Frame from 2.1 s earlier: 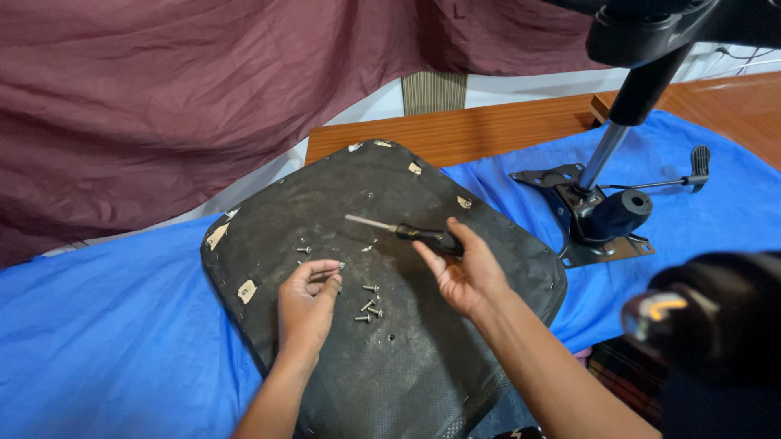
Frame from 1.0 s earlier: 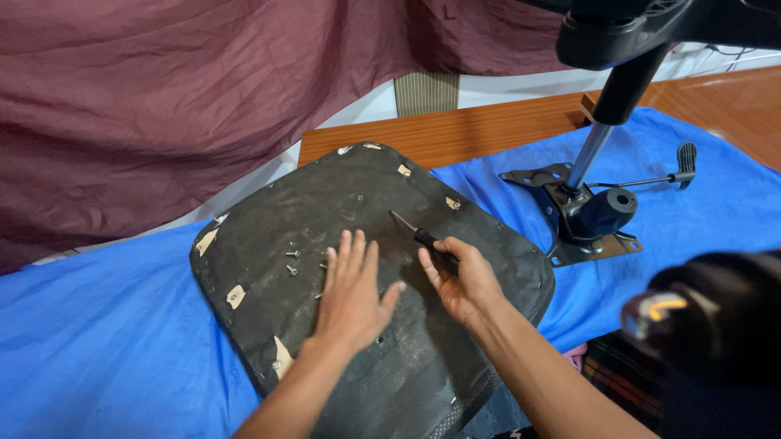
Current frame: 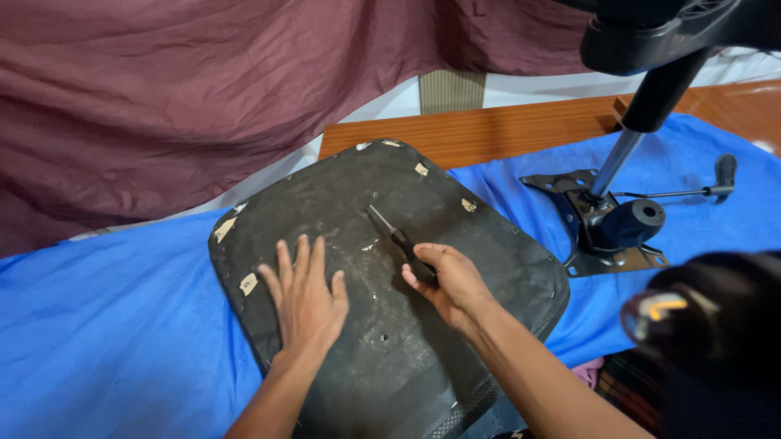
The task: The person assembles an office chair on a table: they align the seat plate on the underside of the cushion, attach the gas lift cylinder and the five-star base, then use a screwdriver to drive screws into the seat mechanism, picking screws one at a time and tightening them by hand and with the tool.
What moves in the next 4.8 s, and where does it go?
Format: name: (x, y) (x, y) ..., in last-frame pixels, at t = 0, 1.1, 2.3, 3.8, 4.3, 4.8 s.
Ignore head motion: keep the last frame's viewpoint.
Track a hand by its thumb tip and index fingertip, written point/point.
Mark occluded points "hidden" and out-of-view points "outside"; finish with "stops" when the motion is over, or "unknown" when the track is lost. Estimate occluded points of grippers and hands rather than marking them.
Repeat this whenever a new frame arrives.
black-handled screwdriver: (404, 244) (416, 223) (433, 238) (536, 166) (539, 154) (537, 144)
five-star chair base with gas lift and seat plate: (653, 104) (589, 93) (591, 91) (583, 95) (591, 82) (589, 63)
left hand: (337, 279)/(314, 240) (420, 185)/(419, 194) (450, 203)/(451, 200) (590, 132)/(568, 119) (587, 125)/(564, 113) (590, 104)/(570, 90)
right hand: (419, 248)/(416, 247) (527, 229)/(578, 233) (544, 215)/(573, 219) (577, 201)/(555, 209) (583, 197)/(553, 215) (590, 186)/(563, 206)

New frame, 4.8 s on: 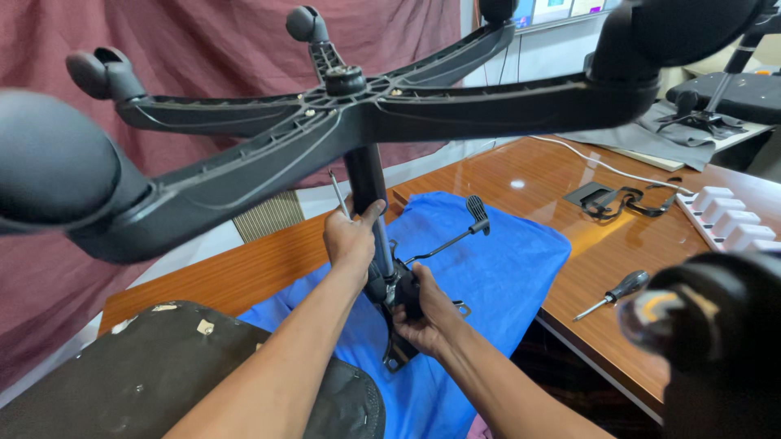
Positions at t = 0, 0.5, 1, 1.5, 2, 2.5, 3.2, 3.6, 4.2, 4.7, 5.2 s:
black-handled screwdriver: (359, 244) (334, 245) (282, 273) (203, 324) (111, 385) (86, 403) (99, 422) outside outside outside outside
five-star chair base with gas lift and seat plate: (366, 180) (343, 173) (294, 188) (223, 221) (151, 269) (118, 286) (140, 297) (143, 301) (129, 301) (133, 298) (137, 298)
left hand: (383, 205)/(367, 196) (360, 200)/(351, 194) (314, 224)/(303, 211) (251, 264)/(230, 255) (183, 313)/(172, 308) (155, 329)/(147, 330) (165, 360)/(127, 323) outside outside outside (194, 427)/(157, 419)
right hand: (415, 262)/(402, 284) (390, 272)/(376, 297) (353, 300)/(339, 324) (303, 340)/(289, 365) (256, 382)/(238, 416) (236, 390)/(224, 426) (244, 387)/(232, 420) (246, 390)/(237, 431) (242, 393)/(232, 430) (245, 390)/(234, 424) (244, 391)/(235, 418)

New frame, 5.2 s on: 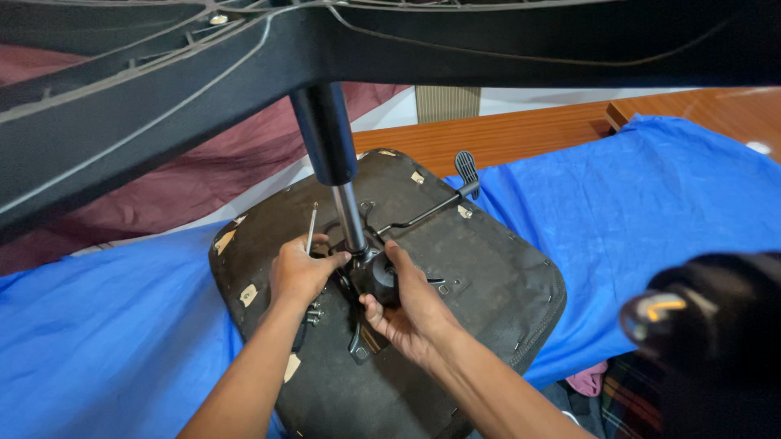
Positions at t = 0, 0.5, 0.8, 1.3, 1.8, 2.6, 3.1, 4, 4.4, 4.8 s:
black-handled screwdriver: (304, 278) (309, 284) (309, 285) (310, 290) (309, 294) (316, 292) (312, 291) (318, 294) stops
right hand: (390, 243)/(377, 262) (393, 244)/(377, 266) (395, 244)/(380, 264) (393, 243)/(384, 265) (390, 245)/(389, 268) (394, 240)/(385, 264) (372, 258)/(390, 267) (377, 253)/(393, 266) stops

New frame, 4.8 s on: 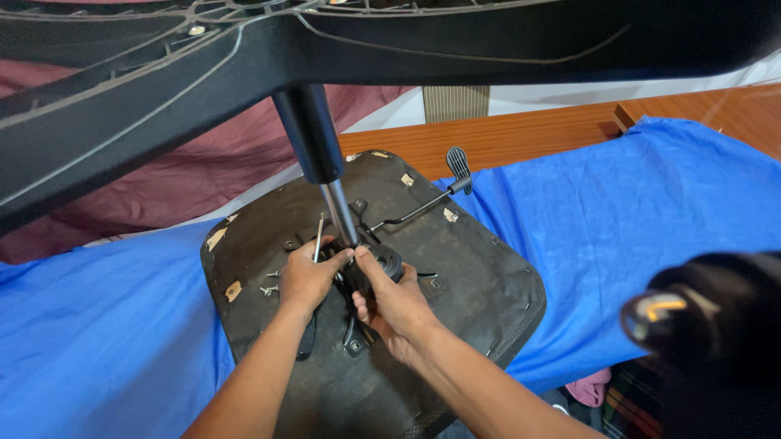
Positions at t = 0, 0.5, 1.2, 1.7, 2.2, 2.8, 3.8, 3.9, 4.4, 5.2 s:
black-handled screwdriver: (311, 289) (312, 290) (301, 283) (282, 295) (333, 291) (354, 286) (379, 291) (383, 291) (386, 297) (347, 311)
silver screw: hidden hidden hidden hidden hidden (288, 310) (351, 325) (352, 327) (348, 333) (352, 339)
left hand: (350, 254)/(330, 241) (352, 254)/(331, 243) (322, 242)/(319, 238) (261, 273)/(273, 259) (301, 272)/(323, 266) (294, 328)/(280, 305) (348, 326)/(347, 321) (347, 328)/(349, 322) (346, 333)/(342, 318) (352, 341)/(347, 330)
right hand: (358, 249)/(383, 262) (358, 249)/(384, 262) (358, 264)/(388, 273) (373, 282)/(401, 273) (351, 305)/(349, 283) (335, 280)/(354, 280) (370, 272)/(388, 281) (374, 273)/(394, 284) (377, 279)/(395, 290) (327, 318)/(359, 314)

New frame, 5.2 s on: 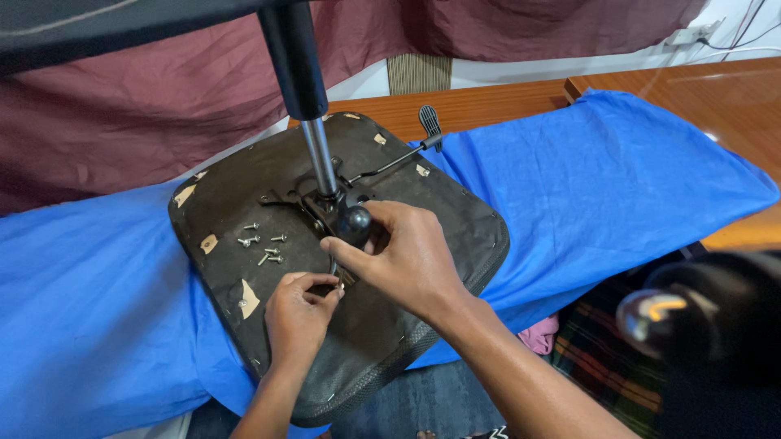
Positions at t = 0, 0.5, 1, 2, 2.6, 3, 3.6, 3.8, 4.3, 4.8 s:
black-handled screwdriver: (348, 240) (344, 247) (320, 246) (304, 245) (310, 242) (306, 249) (304, 247) (302, 258) (307, 253) (297, 243)
silver screw: (340, 289) (341, 289) (340, 284) (339, 296) (340, 297) (344, 298) (339, 297) (337, 296) (323, 303) (304, 304)
left hand: (341, 291)/(335, 281) (342, 293)/(336, 284) (342, 287)/(332, 278) (329, 275)/(316, 260) (325, 272)/(321, 255) (329, 278)/(322, 251) (317, 266)/(304, 243) (334, 283)/(314, 234) (331, 282)/(324, 260) (329, 262)/(320, 246)
right hand: (330, 245)/(359, 244) (326, 257)/(356, 251) (289, 267)/(325, 214) (275, 261)/(287, 215) (290, 256)/(288, 208) (283, 272)/(273, 217) (285, 265)/(286, 212) (297, 277)/(270, 234) (288, 271)/(258, 231) (281, 255)/(246, 221)

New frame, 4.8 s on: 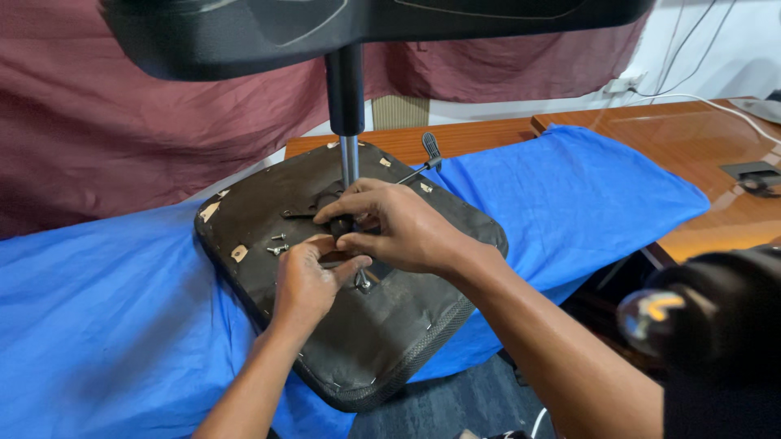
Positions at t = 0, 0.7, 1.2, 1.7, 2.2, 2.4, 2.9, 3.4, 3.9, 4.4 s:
left hand: (366, 260)/(356, 248) (355, 272)/(350, 254) (354, 272)/(355, 254) (349, 274)/(342, 269) (362, 269)/(364, 252) (363, 266)/(358, 246) (357, 263)/(358, 240) (366, 263)/(359, 245) (362, 264)/(360, 242) (353, 260)/(355, 240)
right hand: (346, 245)/(318, 216) (325, 265)/(321, 217) (331, 255)/(317, 219) (337, 258)/(335, 215) (346, 244)/(334, 213) (343, 242)/(345, 212) (342, 239)/(354, 208) (340, 240)/(348, 213) (348, 239)/(349, 209) (353, 239)/(340, 210)

